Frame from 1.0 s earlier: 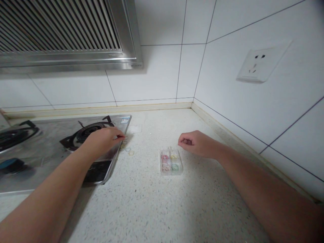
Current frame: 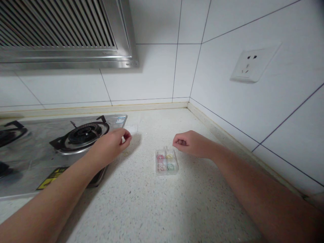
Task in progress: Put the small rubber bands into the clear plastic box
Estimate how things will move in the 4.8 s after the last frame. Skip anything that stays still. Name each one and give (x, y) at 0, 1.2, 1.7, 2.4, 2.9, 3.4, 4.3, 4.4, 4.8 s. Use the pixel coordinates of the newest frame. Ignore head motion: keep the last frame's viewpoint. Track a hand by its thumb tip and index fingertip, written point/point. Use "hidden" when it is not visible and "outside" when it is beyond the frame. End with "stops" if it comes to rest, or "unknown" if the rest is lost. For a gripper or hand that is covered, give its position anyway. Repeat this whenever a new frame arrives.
green rubber band: (129, 140) (162, 150) (162, 147) (164, 144) (162, 147) (163, 147) (162, 148) (162, 148) (168, 138)
left hand: (131, 140)/(128, 140) (163, 150)/(161, 153) (163, 151)/(161, 152) (162, 148)/(161, 150) (163, 147)/(162, 150) (162, 147)/(160, 150) (163, 150)/(160, 153) stops
right hand: (176, 146)/(176, 148) (164, 150)/(166, 152) (164, 148)/(166, 150) (167, 142)/(169, 145) (165, 147)/(166, 152) (167, 148)/(168, 151) (165, 151)/(167, 153) (165, 151)/(167, 152) (169, 140)/(172, 143)

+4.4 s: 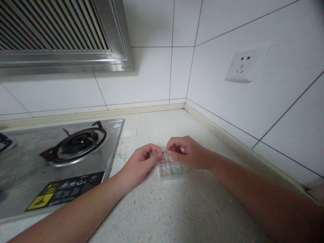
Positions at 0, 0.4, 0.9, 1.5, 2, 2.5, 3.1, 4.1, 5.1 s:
green rubber band: (165, 151) (169, 140) (173, 135) (173, 136) (173, 135) (174, 135) (174, 134) (167, 152) hidden
right hand: (168, 154)/(169, 156) (171, 142)/(174, 145) (175, 137)/(177, 140) stops

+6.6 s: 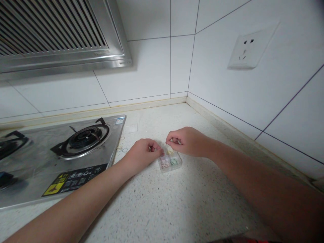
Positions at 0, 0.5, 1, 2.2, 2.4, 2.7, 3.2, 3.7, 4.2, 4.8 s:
green rubber band: hidden (160, 143) (160, 143) (171, 152) (174, 159) (174, 162) hidden hidden hidden hidden
left hand: (163, 151)/(162, 155) (161, 138)/(159, 146) (160, 137)/(158, 147) (158, 140)/(161, 144) (158, 141)/(161, 146) (159, 142)/(161, 147) (158, 143)/(160, 149) (121, 132)/(123, 128) (119, 143)/(119, 143) (118, 148)/(118, 148)
right hand: (170, 143)/(169, 145) (171, 141)/(170, 142) (170, 142)/(168, 143) (175, 152)/(176, 153) (178, 157)/(179, 159) (176, 150)/(175, 152) (177, 138)/(177, 140) (177, 137)/(177, 139) (178, 138)/(177, 140) (178, 139)/(178, 141)

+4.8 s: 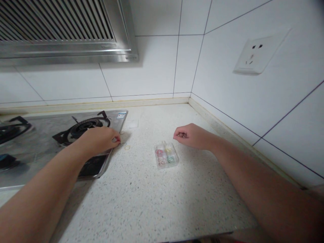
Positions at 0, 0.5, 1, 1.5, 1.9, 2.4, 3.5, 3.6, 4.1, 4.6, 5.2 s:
yellow rubber band: (119, 143) (130, 137) (162, 141) (161, 140) (161, 141) (162, 141) hidden hidden hidden hidden hidden
left hand: (118, 142)/(118, 142) (129, 136)/(128, 135) (158, 146)/(159, 145) (161, 142)/(160, 145) (160, 143)/(160, 145) (161, 143)/(161, 145) (158, 148)/(159, 150) (158, 148)/(158, 151) (157, 150)/(155, 152) (158, 150)/(156, 155) (156, 153)/(157, 155)
right hand: (177, 138)/(176, 140) (176, 139)/(175, 141) (168, 142)/(167, 143) (164, 143)/(164, 145) (164, 142)/(165, 144) (165, 143)/(167, 145) (166, 144)/(167, 145) (166, 145)/(166, 145) (165, 145)/(166, 145) (165, 150)/(164, 147) (166, 150)/(164, 148)

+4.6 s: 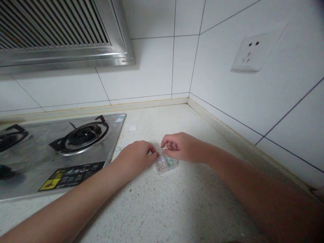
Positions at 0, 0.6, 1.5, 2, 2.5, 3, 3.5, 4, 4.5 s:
yellow rubber band: hidden hidden hidden (163, 143) (165, 141) (174, 130) (175, 128) (175, 127) (170, 148)
left hand: (158, 153)/(156, 159) (156, 156)/(157, 158) (159, 151)/(158, 156) (163, 141)/(162, 147) (163, 143)/(163, 147) (161, 146)/(162, 146) (161, 146)/(162, 148) (161, 148)/(163, 149) (157, 152)/(161, 153)
right hand: (165, 153)/(164, 150) (166, 154)/(164, 151) (167, 150)/(164, 145) (166, 146)/(165, 145) (165, 139)/(166, 142) (171, 130)/(170, 133) (174, 129)/(173, 132) (176, 128)/(176, 131) (175, 149)/(174, 150)

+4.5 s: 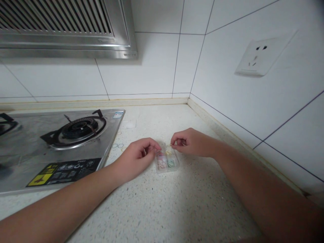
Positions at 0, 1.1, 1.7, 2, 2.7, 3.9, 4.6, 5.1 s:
pale yellow rubber band: hidden hidden hidden (122, 143) (154, 139) (163, 136) (173, 133) (169, 134)
left hand: (157, 151)/(161, 152) (124, 138)/(126, 139) (120, 143)/(121, 145) (121, 143)/(120, 144) (155, 137)/(154, 139) (160, 134)/(160, 137) (163, 137)/(163, 141) (164, 139)/(163, 143)
right hand: (174, 149)/(173, 149) (176, 141)/(172, 138) (176, 138)/(174, 139) (177, 136)/(174, 136) (167, 136)/(165, 137) (164, 135)/(166, 136) (168, 133)/(170, 134) (169, 135)/(172, 136)

